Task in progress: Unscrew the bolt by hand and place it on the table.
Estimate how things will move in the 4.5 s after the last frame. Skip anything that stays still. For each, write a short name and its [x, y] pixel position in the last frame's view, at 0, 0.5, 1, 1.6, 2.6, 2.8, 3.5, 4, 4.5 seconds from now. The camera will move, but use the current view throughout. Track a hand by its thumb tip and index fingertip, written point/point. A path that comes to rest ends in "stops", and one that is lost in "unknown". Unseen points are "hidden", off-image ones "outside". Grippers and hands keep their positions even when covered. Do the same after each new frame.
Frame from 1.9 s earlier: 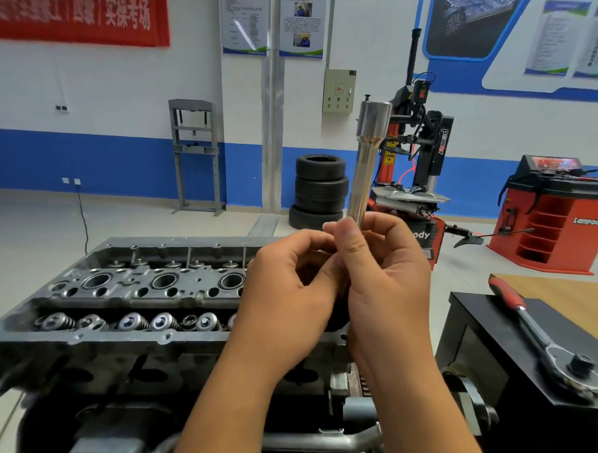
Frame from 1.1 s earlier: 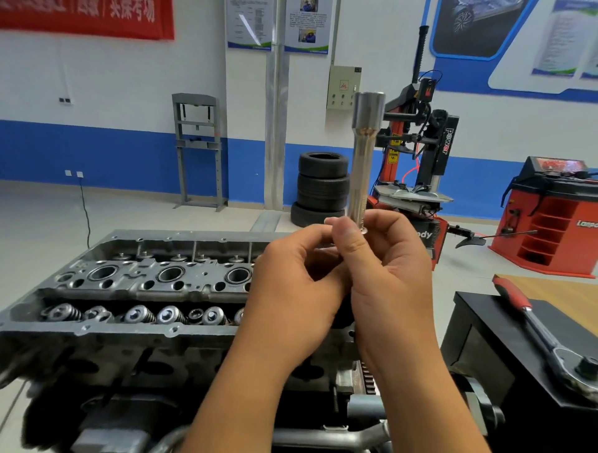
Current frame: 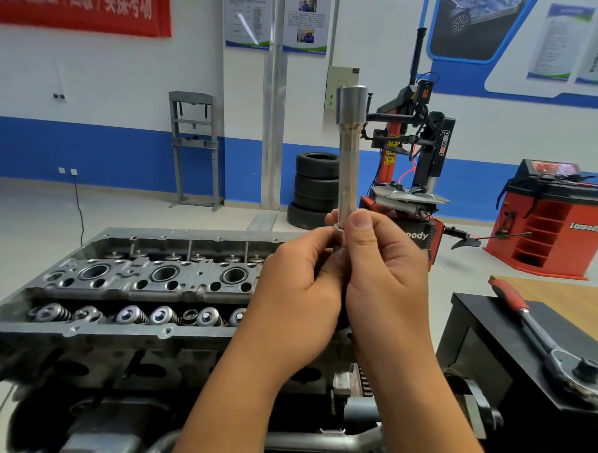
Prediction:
steel extension bar with bit socket: [349, 174] [368, 173] [367, 173] [361, 171] [367, 169] [373, 169] [353, 169] [363, 169] [348, 168]
left hand: [352, 246]/[372, 247] [358, 251]/[368, 244] [358, 253]/[364, 245] [358, 248]/[374, 240] [354, 247]/[374, 238] [363, 257]/[359, 254] [344, 245]/[373, 236] [351, 248]/[367, 234] [349, 241]/[368, 234]
right hand: [354, 215]/[331, 223] [354, 211]/[344, 216] [360, 215]/[349, 219] [353, 215]/[343, 223] [370, 212]/[337, 223] [354, 214]/[353, 223] [349, 217]/[342, 221] [377, 213]/[341, 229] [358, 218]/[337, 226]

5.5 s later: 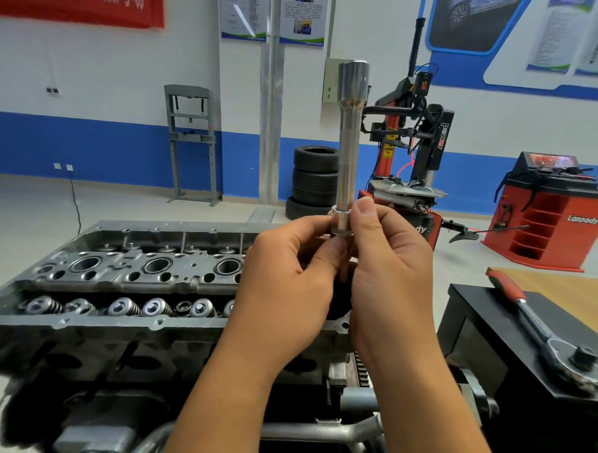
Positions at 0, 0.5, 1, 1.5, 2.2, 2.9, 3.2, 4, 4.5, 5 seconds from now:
steel extension bar with bit socket: [348, 156] [353, 156] [353, 156] [349, 155] [354, 156] [360, 155] [356, 155] [345, 155] [358, 155] [351, 155]
left hand: [346, 239]/[362, 221] [347, 241]/[369, 221] [345, 238]/[363, 221] [350, 244]/[363, 223] [358, 239]/[366, 235] [353, 240]/[367, 233] [350, 237]/[368, 229] [346, 235]/[366, 228] [344, 245]/[361, 228] [356, 244]/[356, 230]
right hand: [360, 200]/[333, 220] [368, 198]/[334, 225] [364, 199]/[331, 224] [351, 201]/[329, 218] [361, 201]/[330, 218] [347, 204]/[342, 211] [365, 199]/[333, 220] [354, 203]/[326, 218] [364, 198]/[335, 221] [353, 198]/[344, 211]

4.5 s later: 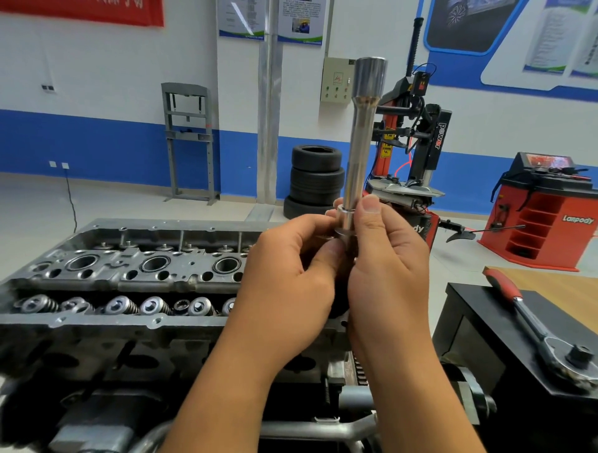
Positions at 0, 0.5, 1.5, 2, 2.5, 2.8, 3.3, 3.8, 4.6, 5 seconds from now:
left hand: [343, 243]/[360, 226] [355, 242]/[355, 228] [357, 272]/[360, 239] [360, 259]/[356, 235] [357, 253]/[367, 234] [349, 256]/[355, 238] [355, 251]/[354, 233] [347, 244]/[359, 236] [354, 235]/[364, 222] [358, 258]/[359, 234]
right hand: [364, 196]/[334, 219] [352, 196]/[343, 209] [369, 190]/[333, 216] [366, 195]/[327, 220] [364, 195]/[332, 219] [351, 198]/[335, 215] [344, 199]/[339, 213] [363, 194]/[344, 213] [364, 192]/[338, 218] [351, 198]/[332, 220]

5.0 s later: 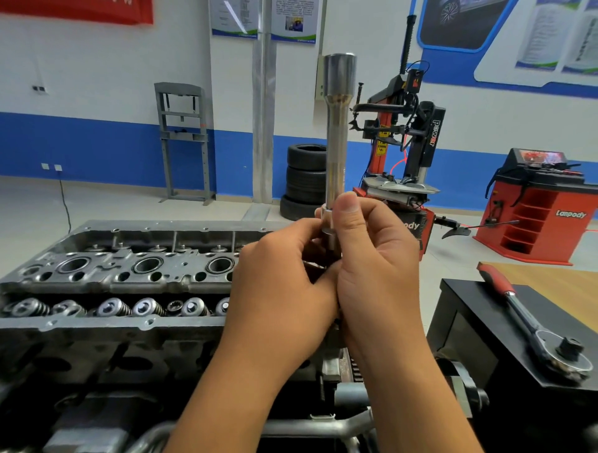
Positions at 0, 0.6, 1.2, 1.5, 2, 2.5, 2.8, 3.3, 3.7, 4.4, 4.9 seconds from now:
steel extension bar with bit socket: [336, 151] [354, 153] [354, 152] [355, 153] [351, 154] [344, 151] [350, 152] [348, 152] [349, 152] [337, 151] [339, 152]
left hand: [350, 255]/[350, 231] [356, 261]/[352, 230] [354, 264]/[350, 242] [354, 257]/[349, 243] [354, 256]/[355, 242] [352, 248]/[351, 239] [341, 251]/[358, 232] [348, 255]/[358, 235] [352, 249]/[361, 225] [347, 248]/[358, 215] [344, 246]/[357, 221]
right hand: [341, 196]/[323, 218] [358, 190]/[326, 217] [351, 191]/[326, 217] [361, 187]/[326, 227] [361, 193]/[326, 224] [342, 193]/[328, 210] [355, 193]/[322, 219] [359, 193]/[325, 221] [351, 192]/[320, 213] [337, 196]/[334, 214] [338, 193]/[336, 213]

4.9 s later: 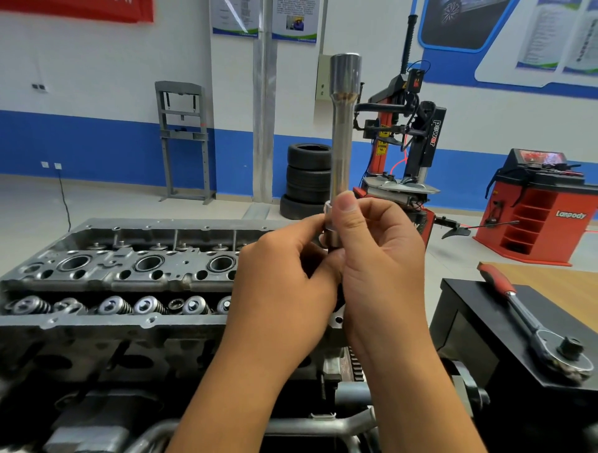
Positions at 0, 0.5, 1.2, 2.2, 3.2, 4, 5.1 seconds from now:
steel extension bar with bit socket: [341, 150] [354, 151] [357, 152] [358, 151] [349, 149] [352, 152] [370, 151]
left hand: [346, 245]/[359, 220] [345, 246]/[362, 222] [354, 252]/[364, 226] [348, 247]/[359, 226] [353, 252]/[353, 234] [343, 248]/[353, 236] [352, 266]/[357, 226]
right hand: [340, 192]/[338, 212] [331, 200]/[337, 205] [367, 194]/[328, 222] [362, 190]/[335, 213] [350, 191]/[337, 210] [347, 194]/[336, 211] [341, 190]/[341, 209]

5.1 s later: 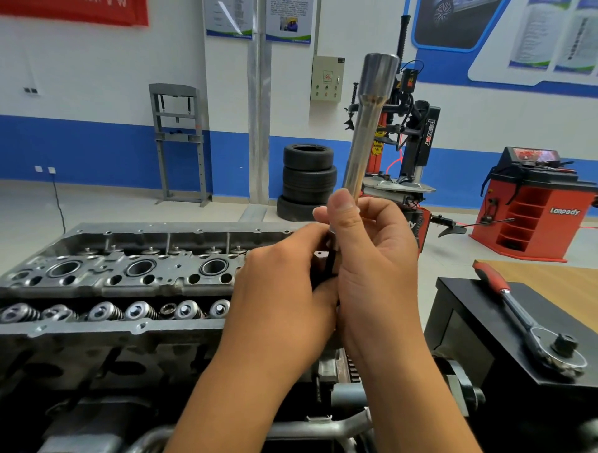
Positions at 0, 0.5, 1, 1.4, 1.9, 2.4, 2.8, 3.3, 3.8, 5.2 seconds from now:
steel extension bar with bit socket: [360, 151] [351, 152] [352, 151] [348, 152] [350, 152] [354, 153] [350, 153] [346, 153] [348, 152] [343, 153]
left hand: [345, 267]/[349, 227] [355, 266]/[350, 228] [348, 267]/[350, 232] [350, 263]/[346, 224] [349, 260]/[349, 232] [351, 256]/[350, 245] [351, 253]/[351, 231] [346, 251]/[354, 232] [348, 253]/[356, 232] [341, 249]/[350, 236]
right hand: [332, 191]/[333, 210] [359, 191]/[316, 226] [343, 188]/[324, 213] [353, 193]/[314, 219] [355, 191]/[314, 215] [359, 190]/[314, 219] [341, 194]/[320, 211] [343, 194]/[319, 215] [355, 192]/[316, 220] [343, 194]/[320, 214]

